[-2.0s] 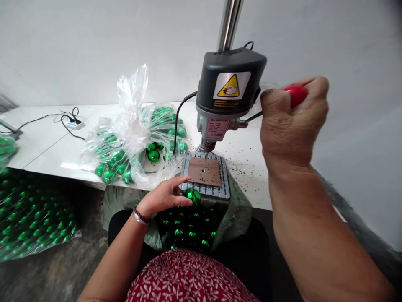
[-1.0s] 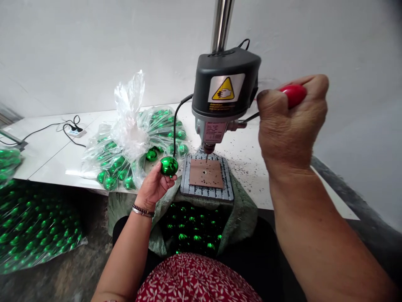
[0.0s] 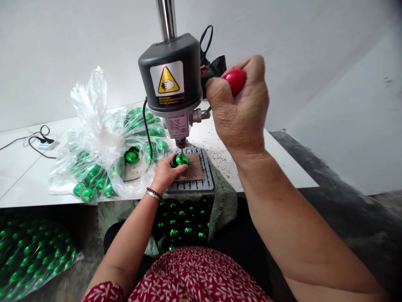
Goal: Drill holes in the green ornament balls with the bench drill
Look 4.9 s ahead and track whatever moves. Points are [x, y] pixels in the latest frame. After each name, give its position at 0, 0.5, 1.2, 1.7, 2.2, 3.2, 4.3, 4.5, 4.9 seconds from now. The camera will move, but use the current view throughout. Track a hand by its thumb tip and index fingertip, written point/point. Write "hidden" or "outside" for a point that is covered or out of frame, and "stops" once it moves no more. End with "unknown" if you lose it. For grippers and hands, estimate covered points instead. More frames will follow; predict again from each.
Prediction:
drill feed lever with red knob: [234, 81] [233, 84] [233, 120] [230, 138] [234, 96] [237, 85] [234, 84] stops
shiny green ornament ball: hidden hidden hidden hidden hidden hidden [167, 169] [170, 167] [177, 163]
right hand: [209, 77]/[230, 83] [207, 84]/[227, 84] [216, 115]/[226, 120] [212, 130]/[221, 130] [212, 97]/[223, 101] [214, 86]/[225, 86] [210, 80]/[222, 88] stops

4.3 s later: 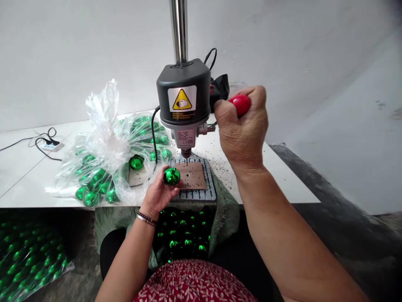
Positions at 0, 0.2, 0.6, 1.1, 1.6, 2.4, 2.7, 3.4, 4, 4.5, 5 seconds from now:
drill feed lever with red knob: [240, 105] [239, 105] [239, 105] [239, 104] [240, 107] [239, 107] [241, 111] [237, 145] [236, 149] [240, 100] [244, 102]
shiny green ornament ball: [171, 177] [174, 175] [181, 172] [186, 172] [185, 169] [187, 173] [188, 171] [188, 172] [189, 172] [180, 211] hidden
left hand: [166, 170]/[169, 167] [175, 173]/[172, 165] [185, 175]/[179, 165] [189, 179]/[188, 163] [191, 172]/[188, 167] [192, 177]/[186, 164] [193, 178]/[186, 164] [194, 178]/[187, 166] [194, 178]/[187, 165] [173, 200]/[172, 179] [144, 167]/[140, 161]
right hand: [219, 100]/[229, 107] [219, 101]/[229, 107] [220, 100]/[230, 106] [219, 103]/[230, 106] [219, 102]/[231, 109] [218, 104]/[231, 109] [220, 109]/[232, 115] [221, 138]/[229, 140] [219, 138]/[227, 139] [220, 105]/[231, 103] [220, 107]/[233, 103]

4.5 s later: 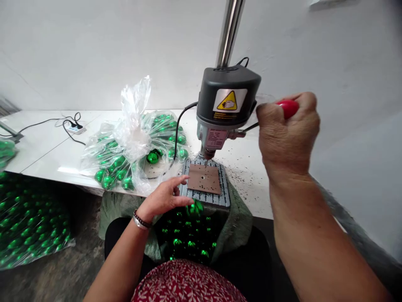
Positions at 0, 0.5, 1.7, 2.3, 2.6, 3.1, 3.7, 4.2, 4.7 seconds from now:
drill feed lever with red knob: [287, 108] [291, 111] [288, 107] [288, 107] [287, 107] [288, 109] [285, 136] [277, 151] [264, 167]
shiny green ornament ball: [153, 157] [156, 156] [199, 171] [201, 169] [202, 169] [205, 172] stops
left hand: [190, 197]/[189, 177] [161, 161]/[157, 155] [202, 178]/[197, 164] [205, 174]/[203, 166] [205, 173]/[204, 166] [209, 181]/[205, 165] [209, 182]/[205, 166] [209, 182]/[206, 167] [209, 183]/[207, 171]
right hand: [261, 111]/[275, 110] [260, 112]/[278, 110] [263, 105]/[284, 108] [264, 106]/[286, 109] [261, 106]/[286, 109] [263, 107]/[286, 109] [264, 130]/[275, 136] [260, 141]/[268, 146] [252, 156]/[257, 157]

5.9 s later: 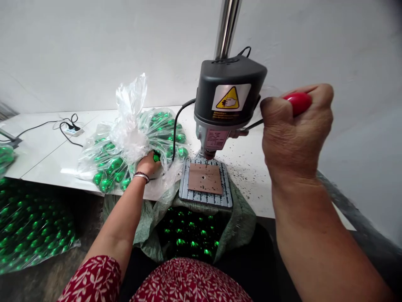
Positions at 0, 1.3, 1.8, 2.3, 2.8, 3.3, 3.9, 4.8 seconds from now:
drill feed lever with red knob: [297, 103] [291, 85] [291, 84] [294, 90] [289, 137] [284, 150] [274, 165] [297, 103]
shiny green ornament ball: [156, 157] [199, 169] [204, 174] [205, 173] [206, 173] [205, 174] [205, 172] hidden
left hand: [160, 162]/[156, 155] [203, 171]/[197, 164] [207, 180]/[201, 165] [208, 179]/[202, 166] [209, 179]/[203, 166] [209, 179]/[202, 167] [209, 180]/[204, 168] [152, 163]/[153, 155]
right hand: [270, 95]/[279, 104] [266, 84]/[288, 91] [268, 82]/[292, 90] [269, 88]/[290, 95] [270, 131]/[278, 137] [268, 138]/[271, 148] [263, 149]/[262, 155] [267, 99]/[275, 104]

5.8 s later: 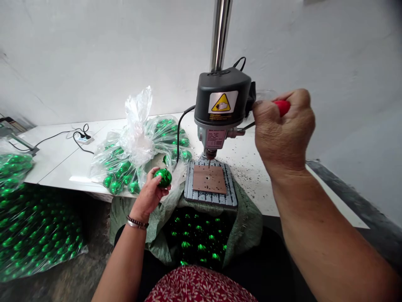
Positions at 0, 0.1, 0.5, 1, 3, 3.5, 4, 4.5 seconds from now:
drill feed lever with red knob: [281, 107] [281, 107] [277, 105] [276, 105] [267, 157] [268, 157] [279, 115] [282, 115]
shiny green ornament ball: [163, 178] [170, 184] [193, 176] [202, 173] hidden [209, 174] [200, 209] hidden
left hand: [163, 174]/[162, 168] [169, 182]/[166, 175] [193, 173]/[191, 166] [206, 175]/[199, 164] unknown
right hand: [256, 105]/[271, 108] [257, 105]/[271, 109] [253, 104]/[270, 109] [252, 103]/[272, 107] [254, 149]/[259, 152] [254, 147]/[259, 149] [257, 112]/[269, 115] [259, 113]/[271, 115]

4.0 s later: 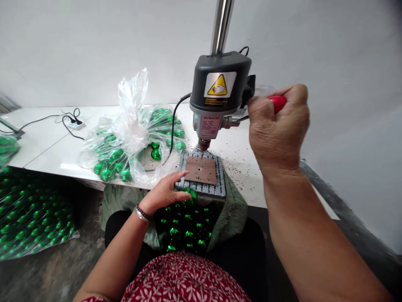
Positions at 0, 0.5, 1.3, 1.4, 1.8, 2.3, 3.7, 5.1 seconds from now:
drill feed lever with red knob: [276, 103] [279, 103] [276, 101] [278, 94] [277, 89] [278, 90] [262, 146] [283, 99]
shiny green ornament ball: [156, 154] [157, 151] [188, 162] [191, 164] [196, 163] [201, 163] [202, 164] hidden
left hand: [188, 191]/[188, 171] [162, 158]/[160, 149] [193, 165]/[189, 156] [195, 164]/[193, 159] [199, 163]/[198, 157] [205, 169]/[199, 156] [207, 171]/[200, 156] [150, 152]/[152, 149]
right hand: [255, 99]/[266, 103] [256, 100]/[268, 103] [258, 95]/[268, 99] [257, 91]/[271, 95] [256, 86]/[278, 91] [255, 88]/[277, 94] [248, 136]/[253, 141] [256, 98]/[266, 99]

